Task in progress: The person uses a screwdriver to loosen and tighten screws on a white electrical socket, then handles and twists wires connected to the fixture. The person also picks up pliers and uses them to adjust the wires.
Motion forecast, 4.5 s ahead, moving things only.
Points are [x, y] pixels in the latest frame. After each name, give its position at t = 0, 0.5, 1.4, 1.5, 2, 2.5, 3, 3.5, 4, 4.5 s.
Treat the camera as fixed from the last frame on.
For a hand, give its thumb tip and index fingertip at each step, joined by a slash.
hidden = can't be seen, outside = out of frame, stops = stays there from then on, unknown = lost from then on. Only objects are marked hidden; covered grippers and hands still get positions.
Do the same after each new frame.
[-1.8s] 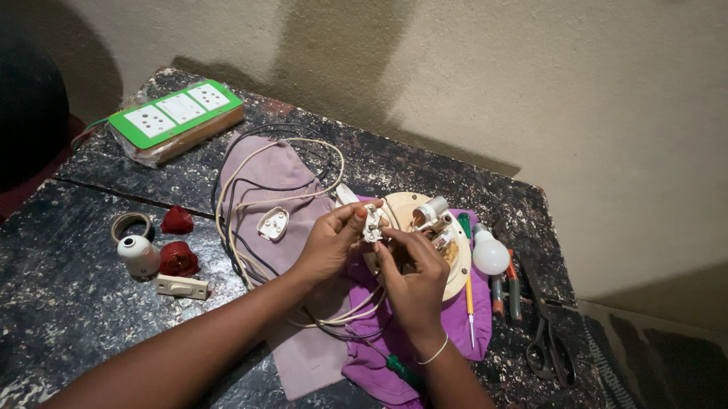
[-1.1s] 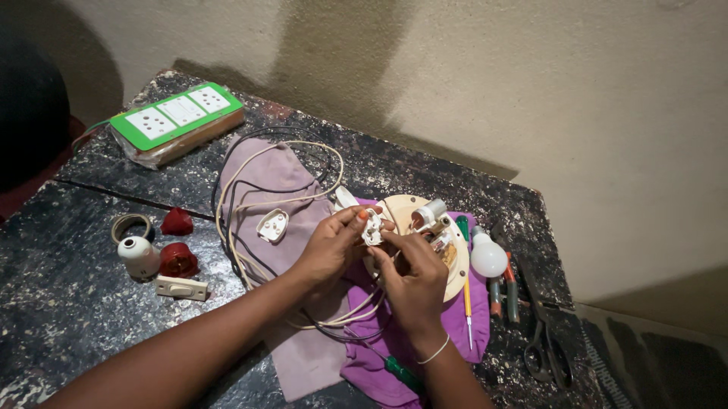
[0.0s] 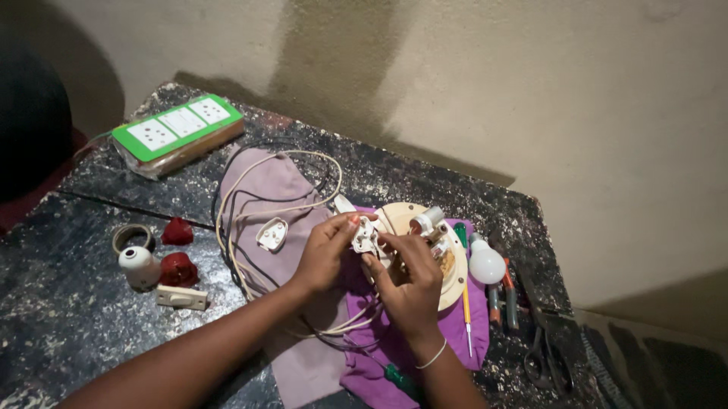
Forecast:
white plug base with terminals: [364, 236] [365, 236] [367, 235] [368, 235] [371, 230] [359, 222] [366, 231] [357, 217] [362, 222] [365, 219]
left hand: [355, 219]/[374, 218] [357, 220]/[380, 222] [363, 221]/[379, 215] [364, 223]/[379, 216] [373, 239]/[384, 209] [352, 215]/[371, 196] [356, 224]/[372, 199] [351, 207]/[364, 188] [358, 216]/[366, 191] [360, 218]/[362, 187]
right hand: [368, 257]/[382, 236] [379, 250]/[379, 233] [372, 257]/[379, 229] [372, 257]/[381, 229] [373, 257]/[386, 228] [368, 251]/[384, 224] [361, 257]/[380, 223] [359, 234]/[364, 211] [363, 238]/[367, 214] [365, 234]/[381, 206]

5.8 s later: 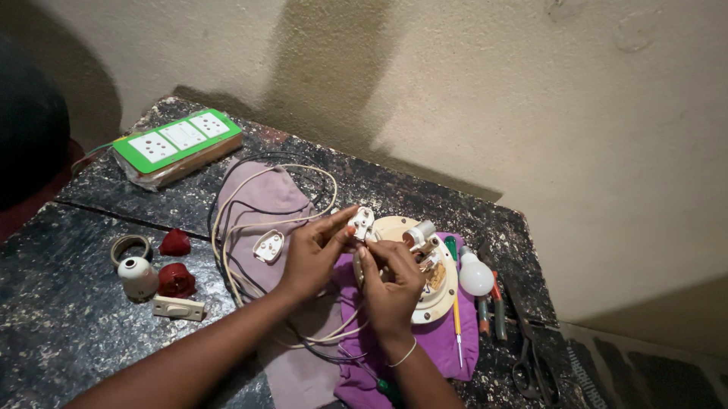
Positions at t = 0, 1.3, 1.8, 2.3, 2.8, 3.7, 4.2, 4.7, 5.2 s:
left hand: [351, 232]/[353, 206] [363, 245]/[366, 212] [361, 239]/[363, 210] [352, 229]/[365, 207] [353, 230]/[370, 212] [352, 229]/[365, 208] [361, 239]/[367, 215] stops
right hand: [363, 253]/[366, 241] [373, 250]/[373, 238] [373, 249]/[371, 242] [379, 246]/[378, 232] [372, 245]/[373, 233] [376, 243]/[376, 232] [371, 246]/[374, 237] stops

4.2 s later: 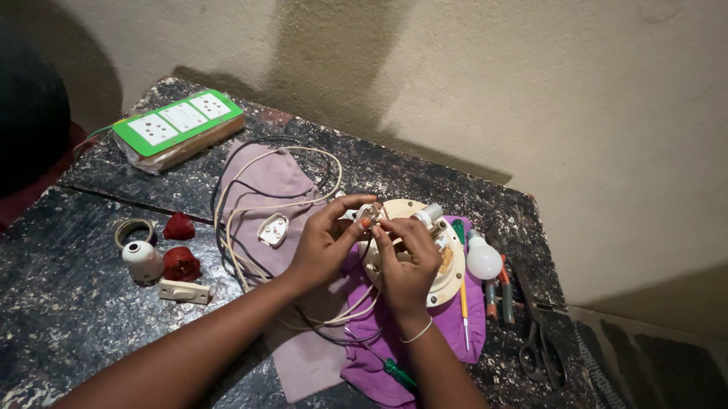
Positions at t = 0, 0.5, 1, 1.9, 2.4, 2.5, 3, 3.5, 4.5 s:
left hand: [366, 224]/[373, 199] [367, 226]/[374, 203] [365, 224]/[372, 201] [364, 225]/[372, 203] [352, 217]/[372, 203] [352, 218]/[373, 202] [358, 218]/[373, 203] [360, 220]/[374, 204] [352, 213]/[363, 192]
right hand: [377, 231]/[380, 222] [379, 230]/[381, 224] [376, 231]/[383, 221] [373, 233]/[382, 222] [376, 233]/[382, 222] [377, 231]/[383, 224] [368, 237]/[375, 232] [369, 236]/[378, 227] [363, 237]/[373, 225]

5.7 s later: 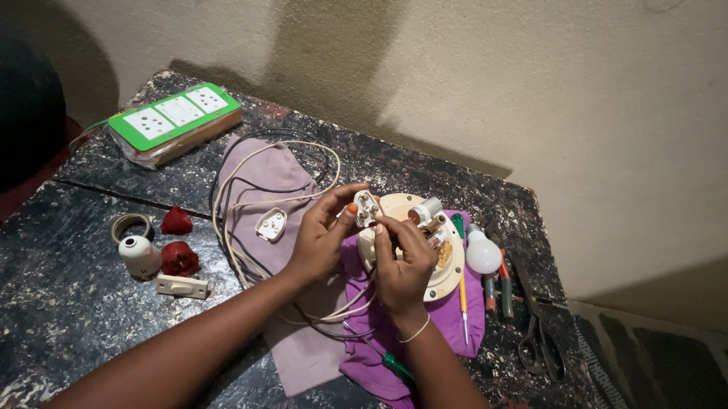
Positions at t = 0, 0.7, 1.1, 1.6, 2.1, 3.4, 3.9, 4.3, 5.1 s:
white plug base with terminals: [366, 209] [366, 210] [365, 208] [345, 190] [334, 181] [322, 209] [314, 224] hidden hidden
left hand: [354, 208]/[364, 187] [357, 210]/[366, 190] [355, 208]/[364, 189] [326, 185]/[341, 172] [311, 172]/[331, 163] [320, 195]/[324, 193] [311, 212]/[313, 208] [323, 194]/[320, 193] [355, 204]/[358, 207]
right hand: [381, 228]/[378, 218] [375, 228]/[376, 217] [373, 231]/[374, 216] [370, 231]/[375, 218] [354, 237]/[354, 218] [361, 235]/[364, 223] [362, 233]/[364, 223] [360, 234]/[374, 205] [354, 234]/[359, 224]

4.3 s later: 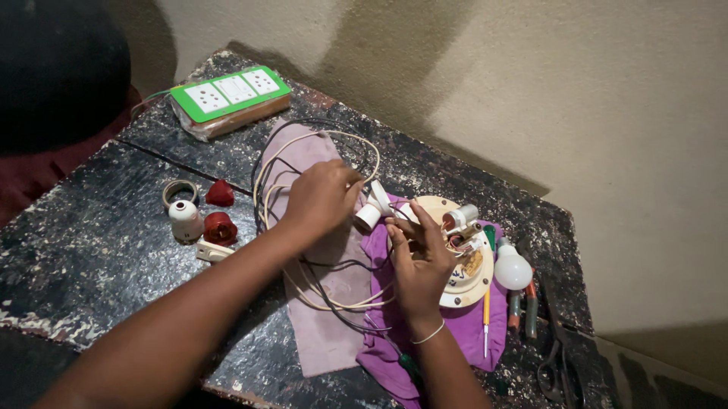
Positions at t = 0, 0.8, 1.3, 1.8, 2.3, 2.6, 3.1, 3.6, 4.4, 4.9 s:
left hand: [360, 185]/[357, 184] [390, 199]/[392, 202] [387, 198]/[392, 207] [398, 227]/[403, 216] [393, 231]/[404, 218] [395, 228]/[400, 221] [397, 223]/[400, 220] [397, 224]/[400, 216] [396, 221]/[400, 214] [396, 213]/[399, 204]
right hand: [393, 227]/[411, 201] [388, 227]/[394, 217] [391, 228]/[396, 222] [401, 231]/[406, 228] [394, 233]/[407, 224] [395, 232]/[404, 226] [393, 231]/[401, 227] [395, 233]/[402, 228] [396, 231]/[399, 227] [391, 230]/[396, 229]

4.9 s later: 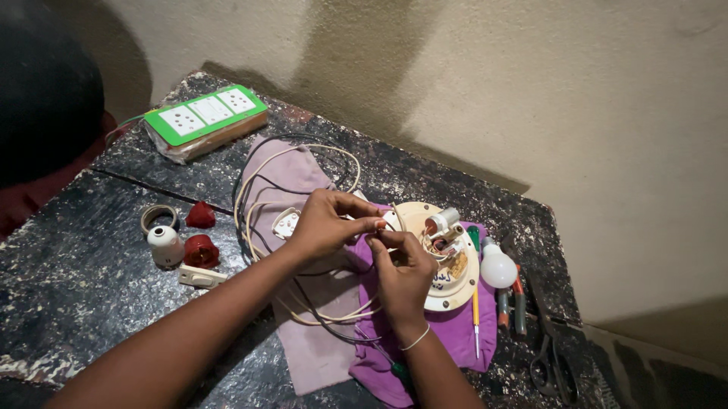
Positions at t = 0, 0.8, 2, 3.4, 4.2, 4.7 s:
left hand: [377, 223]/[380, 213] [376, 213]/[378, 211] [375, 216]/[382, 214] [367, 204]/[380, 209] [388, 249]/[398, 246] [391, 260]/[394, 261]
right hand: [374, 240]/[378, 238] [370, 240]/[379, 235] [372, 240]/[377, 236] [376, 238]/[383, 233] [411, 227]/[401, 227] [408, 237]/[415, 200]

